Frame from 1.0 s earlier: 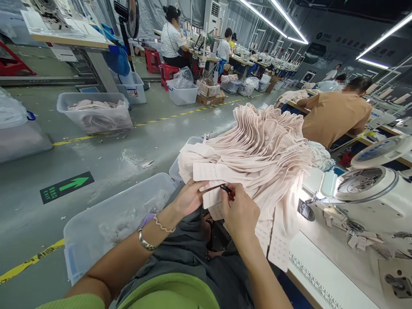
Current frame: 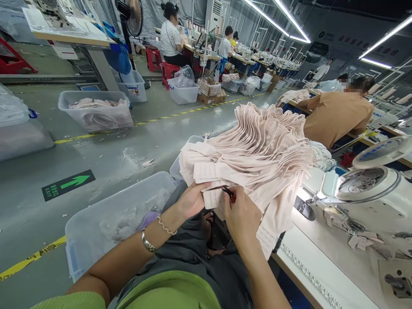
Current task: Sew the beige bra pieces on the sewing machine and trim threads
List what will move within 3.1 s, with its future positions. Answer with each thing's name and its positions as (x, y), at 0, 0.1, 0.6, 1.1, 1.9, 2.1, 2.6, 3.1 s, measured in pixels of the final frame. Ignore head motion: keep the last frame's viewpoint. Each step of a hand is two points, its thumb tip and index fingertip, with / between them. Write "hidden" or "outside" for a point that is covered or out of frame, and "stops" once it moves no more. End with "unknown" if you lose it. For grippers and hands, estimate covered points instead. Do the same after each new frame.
small red-handled scissors: (225, 191) (228, 192) (230, 196) (228, 194) (234, 197) (234, 194) (234, 195) (238, 206)
left hand: (213, 183)/(216, 170) (213, 184)/(215, 170) (218, 187)/(219, 181) (215, 184)/(218, 178) (211, 183)/(217, 171) (212, 184)/(219, 174) (227, 206)/(226, 198) (247, 233)/(246, 229)
right hand: (229, 191)/(231, 192) (230, 192)/(231, 193) (232, 194)/(234, 195) (231, 195)/(232, 197) (236, 196)/(238, 197) (234, 193)/(238, 194) (234, 193)/(236, 193) (237, 207)/(239, 205)

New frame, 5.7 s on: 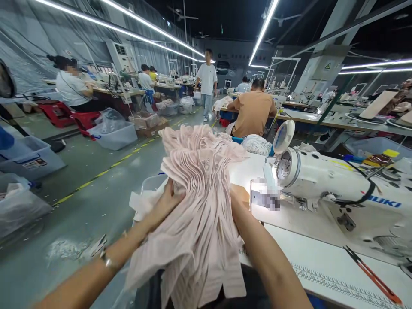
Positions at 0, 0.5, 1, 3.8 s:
stack of beige bras: (196, 202) (181, 259) outside outside

